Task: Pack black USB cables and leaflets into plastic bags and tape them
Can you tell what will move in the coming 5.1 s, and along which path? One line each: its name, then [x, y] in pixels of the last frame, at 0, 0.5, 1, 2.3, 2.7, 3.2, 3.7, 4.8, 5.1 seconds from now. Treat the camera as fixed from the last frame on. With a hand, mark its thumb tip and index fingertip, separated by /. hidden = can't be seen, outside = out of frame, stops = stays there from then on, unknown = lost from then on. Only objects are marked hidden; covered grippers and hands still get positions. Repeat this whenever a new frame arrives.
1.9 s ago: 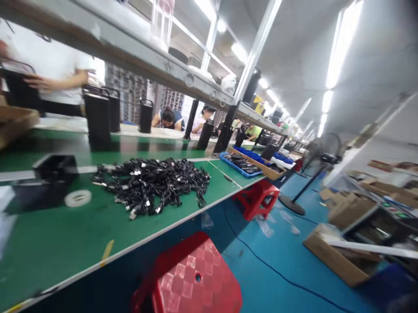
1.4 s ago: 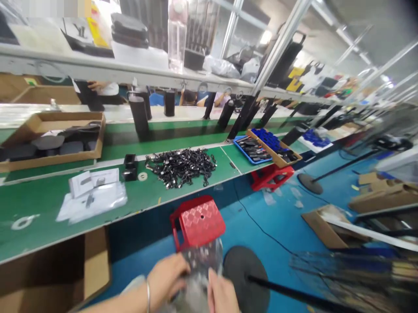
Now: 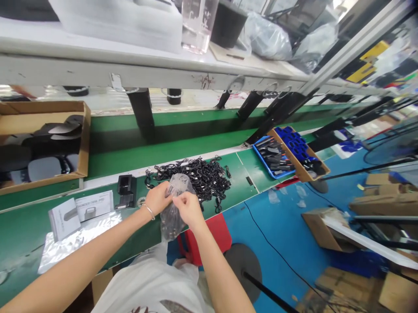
clear plastic bag: [175, 207] [178, 198] [179, 194] [197, 185] [191, 197] [191, 185] [200, 183] [219, 167] [224, 170]
bunch of black USB cables: [174, 219] [175, 212] [178, 208] [196, 194] [189, 194] [188, 190] [197, 187] [207, 182] [219, 176]
left hand: [171, 193]/[166, 192] [157, 186]/[162, 180] [173, 206]/[174, 200] [176, 173]/[170, 173] [201, 221]/[194, 211] [193, 166]/[190, 173] [192, 185]/[184, 174] [195, 162]/[190, 165] [207, 160]/[206, 162]
right hand: [175, 197]/[176, 203] [194, 192]/[193, 194] [196, 189]/[192, 189] [225, 168]/[222, 177] [219, 176]/[213, 184] [213, 177]/[208, 182] [224, 167]/[220, 172] [260, 147]/[255, 152] [250, 162]/[246, 165]

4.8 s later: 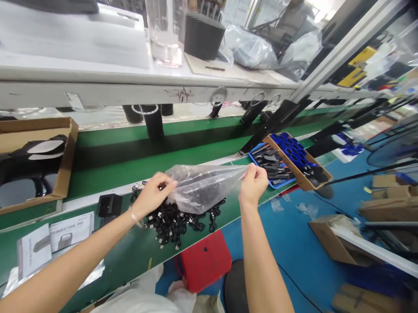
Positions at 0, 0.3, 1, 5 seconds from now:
clear plastic bag: [204, 187] [214, 187] [224, 182] hidden
bunch of black USB cables: [193, 204] [210, 193] [206, 202] hidden
left hand: [177, 183]/[172, 186] [195, 176]/[195, 178] [197, 175]/[193, 169] unknown
right hand: [249, 163]/[245, 168] [242, 178]/[239, 180] [241, 181]/[237, 182] [188, 261]/[185, 260]

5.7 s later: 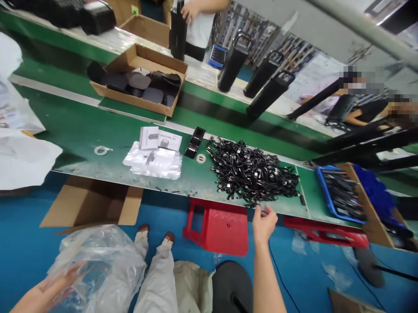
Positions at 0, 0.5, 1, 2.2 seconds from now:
clear plastic bag: hidden [105, 263] [40, 264] outside
right hand: [260, 205]/[267, 205] [238, 199]/[238, 198] [88, 153]/[86, 148] outside

